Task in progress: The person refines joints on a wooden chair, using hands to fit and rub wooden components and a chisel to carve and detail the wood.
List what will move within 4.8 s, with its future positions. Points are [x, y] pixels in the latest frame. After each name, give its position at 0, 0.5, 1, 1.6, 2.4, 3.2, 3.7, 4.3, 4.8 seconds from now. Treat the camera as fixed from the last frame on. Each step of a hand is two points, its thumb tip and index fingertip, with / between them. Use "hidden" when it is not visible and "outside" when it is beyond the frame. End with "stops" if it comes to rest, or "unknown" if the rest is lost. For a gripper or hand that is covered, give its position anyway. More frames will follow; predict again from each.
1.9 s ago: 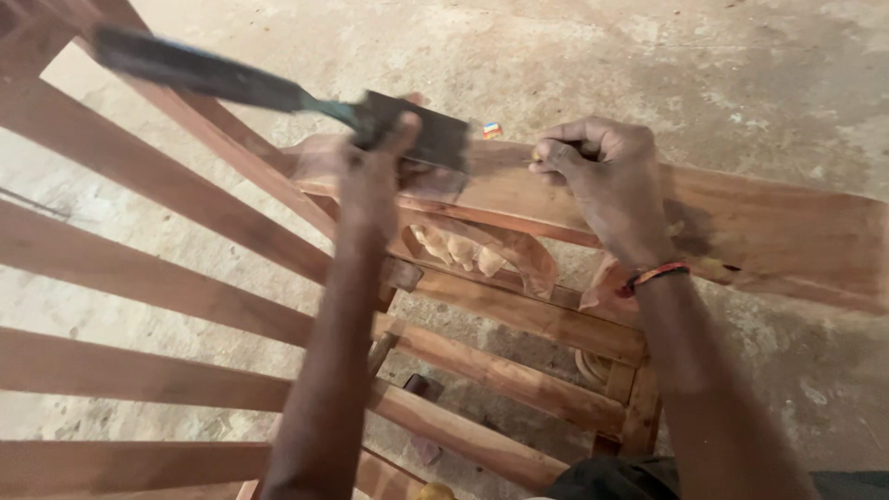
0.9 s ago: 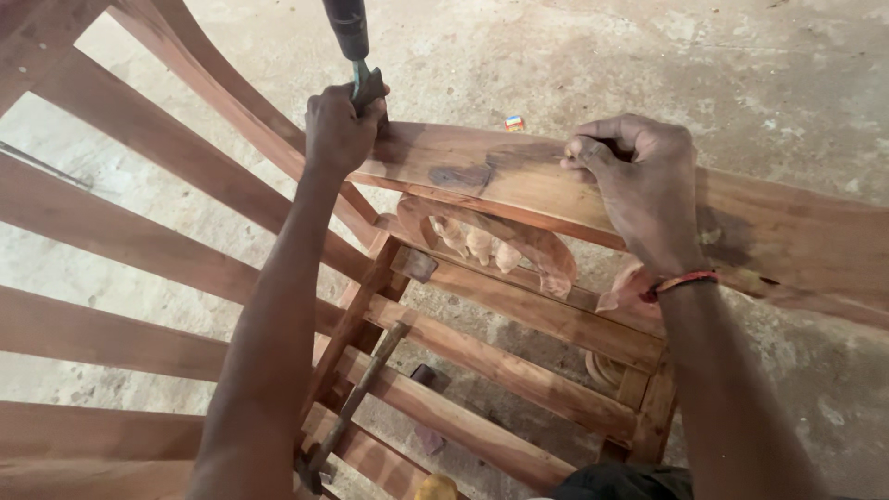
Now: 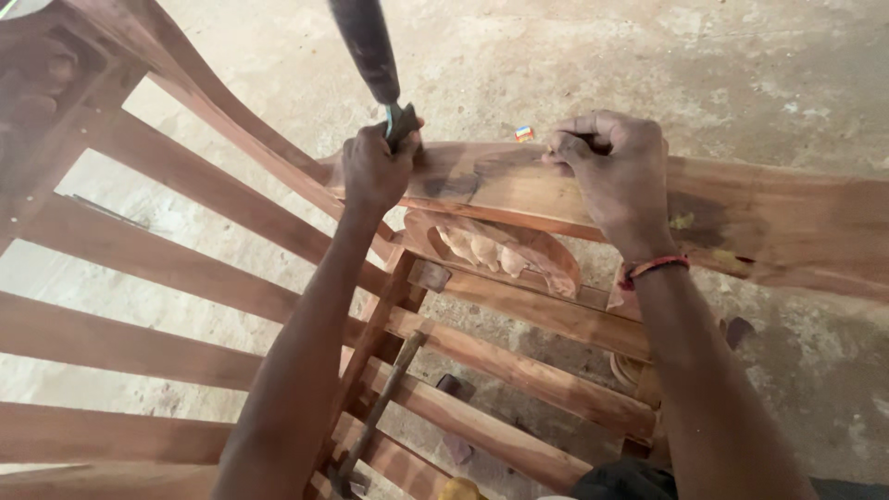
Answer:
wide chisel with black handle: [392, 107] [441, 114] [453, 121] [463, 128] [382, 101] [403, 95] [460, 62] [709, 126] [677, 105]
small lump of yellow putty: [550, 149] [551, 146] [559, 139] [565, 136] hidden hidden [720, 91] [830, 138] [816, 141]
left hand: [416, 132]/[417, 123] [460, 137]/[465, 124] [475, 141]/[480, 125] [491, 149]/[494, 136] [477, 103]/[485, 86] [502, 102]/[509, 83] [532, 112]/[538, 96] [692, 152]/[684, 153] [690, 163]/[717, 153]
right hand: [559, 132]/[555, 132] [560, 131]/[556, 129] [565, 122]/[564, 119] [568, 118]/[566, 114] [540, 127]/[545, 123] [556, 126]/[555, 124] [745, 86]/[740, 77] [861, 122]/[849, 120] [841, 128]/[835, 123]

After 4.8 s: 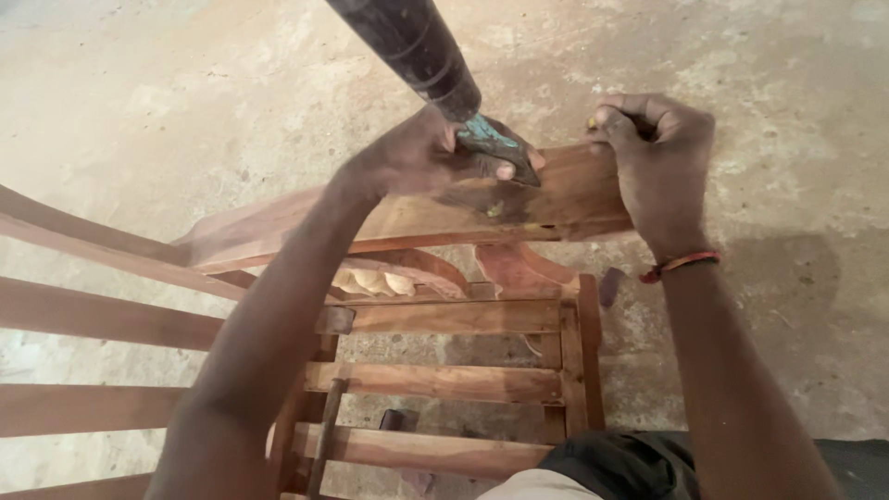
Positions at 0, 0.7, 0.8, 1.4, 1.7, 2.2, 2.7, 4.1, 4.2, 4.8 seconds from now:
wide chisel with black handle: [469, 121] [454, 166] [446, 172] [388, 152] [485, 165] [466, 179] [410, 194] [384, 120] [384, 121] [386, 129]
small lump of yellow putty: [592, 124] [604, 149] [605, 149] [613, 136] [612, 137] [610, 138] [611, 140] hidden hidden [551, 132]
left hand: [499, 170]/[519, 155] [478, 222]/[512, 210] [478, 229]/[508, 217] [445, 209]/[477, 199] [520, 207]/[551, 210] [496, 223]/[538, 216] [446, 226]/[485, 231] [485, 128]/[492, 99] stops
right hand: [605, 109]/[600, 106] [620, 128]/[613, 133] [619, 128]/[611, 132] [630, 122]/[624, 120] [629, 120]/[621, 122] [625, 118]/[618, 119] [630, 119]/[623, 121] [542, 124]/[545, 115] [545, 123]/[546, 116] [569, 119]/[563, 116]

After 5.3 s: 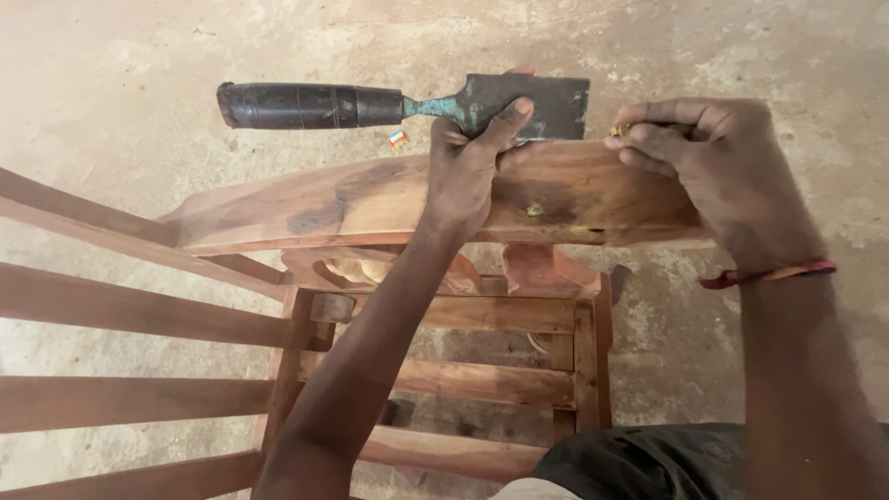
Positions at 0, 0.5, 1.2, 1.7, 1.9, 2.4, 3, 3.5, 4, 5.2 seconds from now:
wide chisel with black handle: [408, 106] [413, 102] [418, 103] [414, 100] [415, 99] [348, 28] [488, 95] [541, 103] [664, 92] [499, 71]
small lump of yellow putty: [617, 131] hidden hidden [624, 171] [630, 176] stops
left hand: [522, 107]/[528, 85] [525, 107]/[532, 85] [532, 107]/[535, 81] [530, 108]/[534, 93] [527, 104]/[529, 100] [420, 116]/[425, 112] [467, 137]/[461, 148] [514, 140]/[505, 141] [611, 149]/[596, 157] [484, 131]/[481, 144]
right hand: [635, 130]/[626, 121] [632, 160]/[635, 172] [634, 164]/[626, 170] [635, 170]/[633, 174] [659, 160]/[649, 158] [736, 111]/[732, 117] [679, 153]/[675, 138] [677, 149]/[677, 134] [684, 147]/[681, 131] [818, 130]/[810, 115]

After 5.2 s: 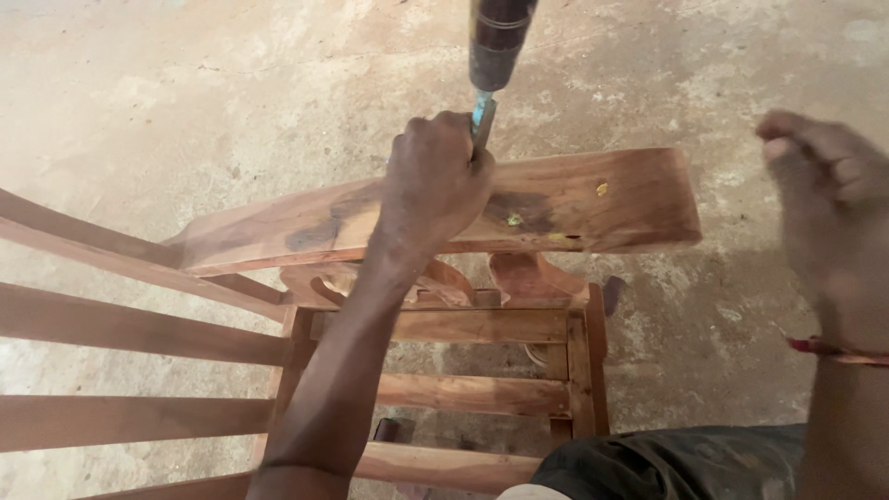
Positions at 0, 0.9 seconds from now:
wide chisel with black handle: [485, 97] [555, 77]
left hand: [472, 152]/[470, 164] [544, 143]/[540, 161]
right hand: [780, 149]/[773, 136] [666, 184]/[676, 155]

